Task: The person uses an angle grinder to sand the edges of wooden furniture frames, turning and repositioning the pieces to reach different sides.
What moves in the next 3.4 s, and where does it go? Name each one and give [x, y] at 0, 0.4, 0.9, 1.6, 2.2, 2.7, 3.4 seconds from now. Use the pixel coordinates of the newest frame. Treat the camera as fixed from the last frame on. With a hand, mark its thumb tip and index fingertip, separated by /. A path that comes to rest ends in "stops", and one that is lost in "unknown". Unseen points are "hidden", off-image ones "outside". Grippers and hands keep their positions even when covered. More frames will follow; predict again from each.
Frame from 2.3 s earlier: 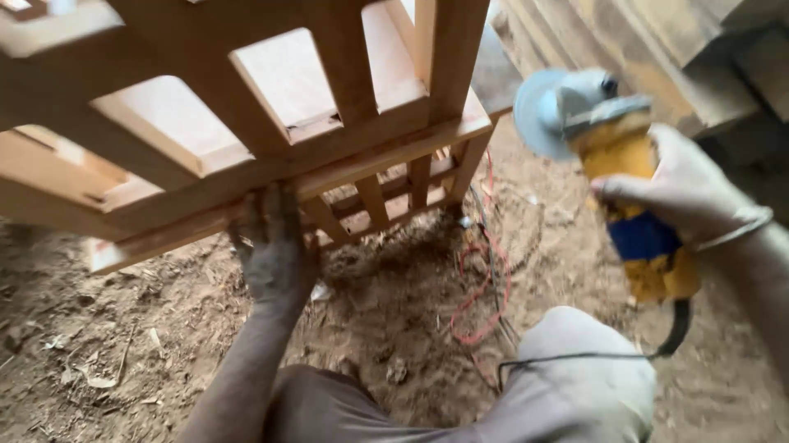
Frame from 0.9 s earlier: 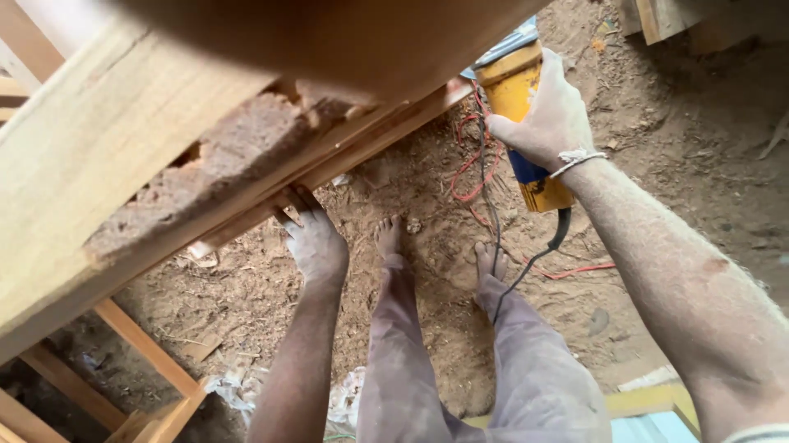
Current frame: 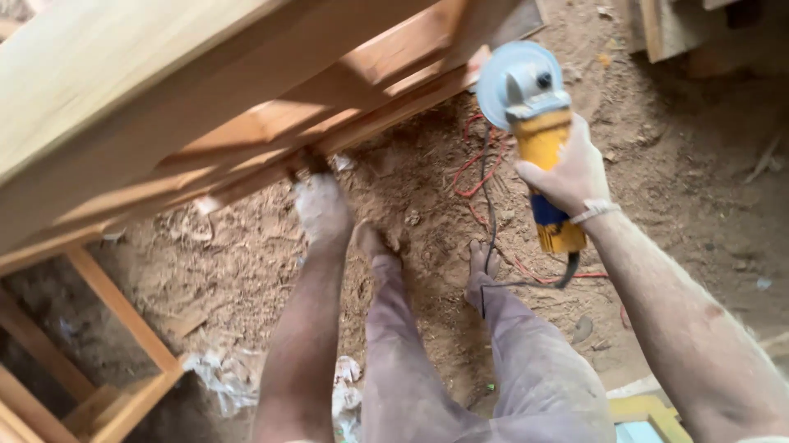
yellow angle grinder: [540, 141] [481, 167] [363, 223] [225, 320] [351, 411] outside outside
wooden furniture frame with lattice sides: [234, 92] [133, 159] [95, 87] stops
black power cord: [488, 265] [488, 265] [488, 265] hidden hidden outside [561, 422]
left hand: [328, 202]/[319, 178] [268, 220]/[251, 183] [236, 271]/[211, 245] outside unknown
right hand: [519, 164]/[561, 119] [461, 189]/[497, 149] [355, 250]/[377, 202] [224, 347]/[227, 290] [319, 422]/[348, 377] outside outside

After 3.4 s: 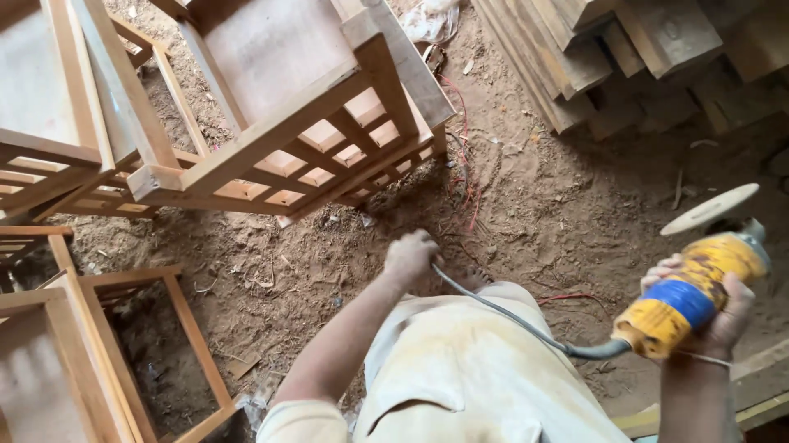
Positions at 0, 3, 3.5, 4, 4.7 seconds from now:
yellow angle grinder: [700, 281] hidden hidden hidden [3, 70]
black power cord: [493, 308] hidden hidden outside [107, 128]

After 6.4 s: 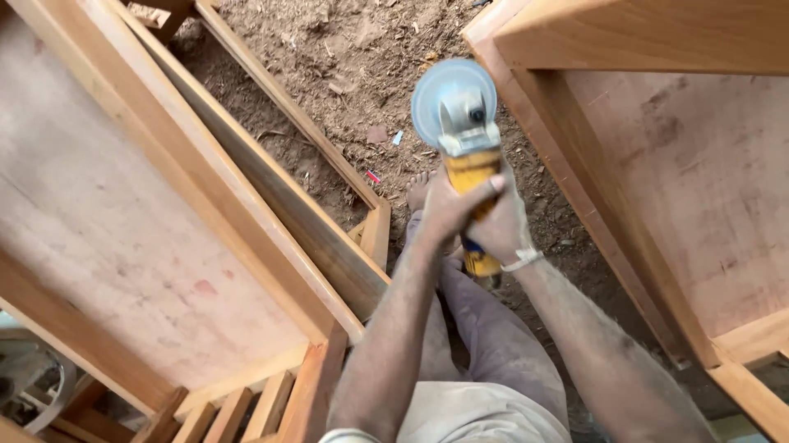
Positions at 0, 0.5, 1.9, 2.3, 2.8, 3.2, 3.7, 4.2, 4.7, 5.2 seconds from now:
yellow angle grinder: [469, 166] [470, 143] [503, 202] [528, 252] [561, 301] [584, 341] [597, 381] [602, 410] [579, 378] [544, 365]
left hand: [498, 182]/[485, 159] [496, 155]/[482, 127] [527, 223]/[517, 196] [550, 273]/[541, 243] [578, 325]/[571, 295] [601, 362]/[594, 335] [623, 398]/[612, 373] [638, 424]/[622, 398] [611, 383]/[598, 363] [554, 351]/[560, 338]
right hand: [453, 212]/[485, 161] [448, 184]/[493, 126] [472, 235]/[526, 198] [495, 279]/[546, 248] [526, 322]/[576, 301] [555, 354]/[600, 340] [576, 379]/[617, 377] [597, 395]/[625, 399] [567, 367]/[599, 361] [546, 366]/[558, 361]

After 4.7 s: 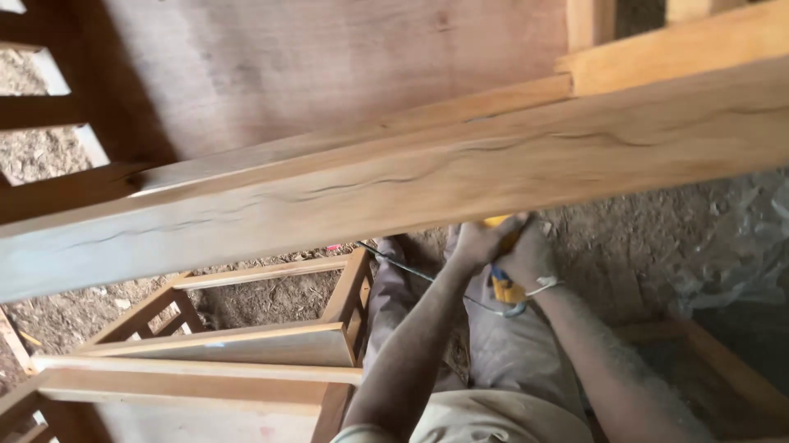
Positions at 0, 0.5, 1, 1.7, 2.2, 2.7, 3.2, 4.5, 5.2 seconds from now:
yellow angle grinder: [501, 240] [499, 251] [562, 261] [427, 241] [310, 235] [218, 247] [169, 260] [196, 260] [163, 262]
left hand: [521, 215]/[511, 205] [502, 227]/[501, 210] [577, 208]/[580, 195] [442, 225]/[433, 210] [319, 236]/[312, 218] [218, 248]/[218, 230] [166, 260]/[173, 241] [196, 262]/[205, 239] [155, 266]/[163, 246]
right hand: [481, 244]/[505, 205] [483, 257]/[500, 236] [557, 228]/[591, 197] [423, 251]/[438, 211] [322, 270]/[324, 218] [241, 277]/[231, 225] [188, 285]/[170, 242] [202, 292]/[189, 257] [182, 289]/[171, 252]

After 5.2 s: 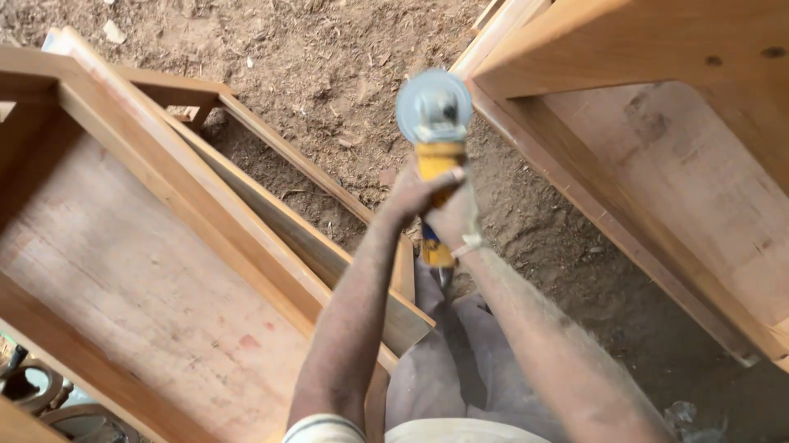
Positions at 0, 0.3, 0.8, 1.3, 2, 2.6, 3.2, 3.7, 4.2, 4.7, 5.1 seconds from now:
yellow angle grinder: [439, 160] [503, 228] [566, 280] [501, 224] [577, 294] [563, 327] [548, 314] [529, 246] [571, 302] [546, 260] [473, 181]
black power cord: [478, 164] [478, 164] [478, 164] [478, 164] [478, 164] [415, 244] [412, 247] [451, 270] stops
left hand: [462, 172]/[450, 146] [524, 245]/[512, 213] [586, 305]/[571, 272] [526, 240]/[513, 217] [600, 320]/[576, 280] [441, 197]/[431, 201] [426, 256]/[405, 260] [556, 258]/[538, 238] [600, 311]/[578, 284] [573, 277]/[551, 248] [500, 192]/[487, 171]
right hand: [416, 194]/[443, 155] [473, 255]/[509, 227] [525, 304]/[569, 280] [477, 252]/[520, 218] [538, 305]/[577, 293] [554, 324]/[537, 318] [524, 329]/[556, 310] [513, 276]/[553, 239] [542, 322]/[587, 294] [517, 292]/[562, 261] [462, 223]/[496, 182]

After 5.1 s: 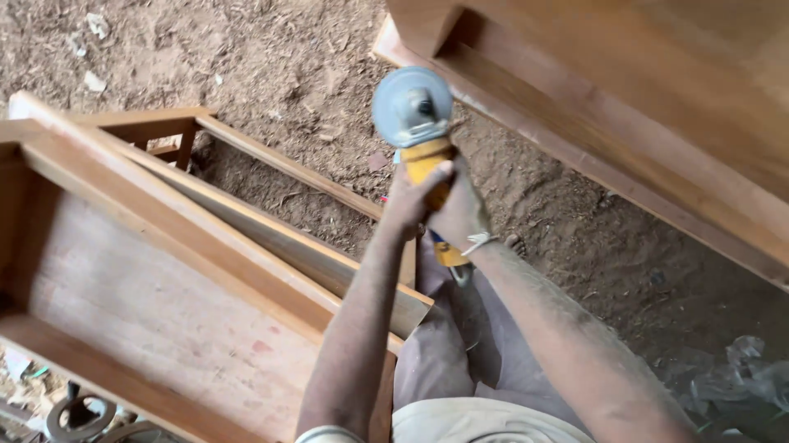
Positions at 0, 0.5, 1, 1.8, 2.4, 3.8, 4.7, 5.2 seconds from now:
yellow angle grinder: [427, 162] [561, 257] [646, 319] [586, 278] [659, 366] [662, 377] [607, 348] [663, 370]
left hand: [451, 169]/[440, 148] [592, 259]/[574, 235] [684, 323]/[659, 291] [619, 276]/[602, 253] [707, 350]/[690, 335] [691, 350]/[690, 339] [609, 325]/[612, 308] [637, 327]/[639, 316]
right hand: [426, 207]/[453, 158] [539, 283]/[579, 244] [614, 333]/[665, 304] [570, 299]/[608, 264] [644, 351]/[694, 337] [671, 361]/[702, 351] [618, 337]/[641, 322] [688, 351]/[711, 342]

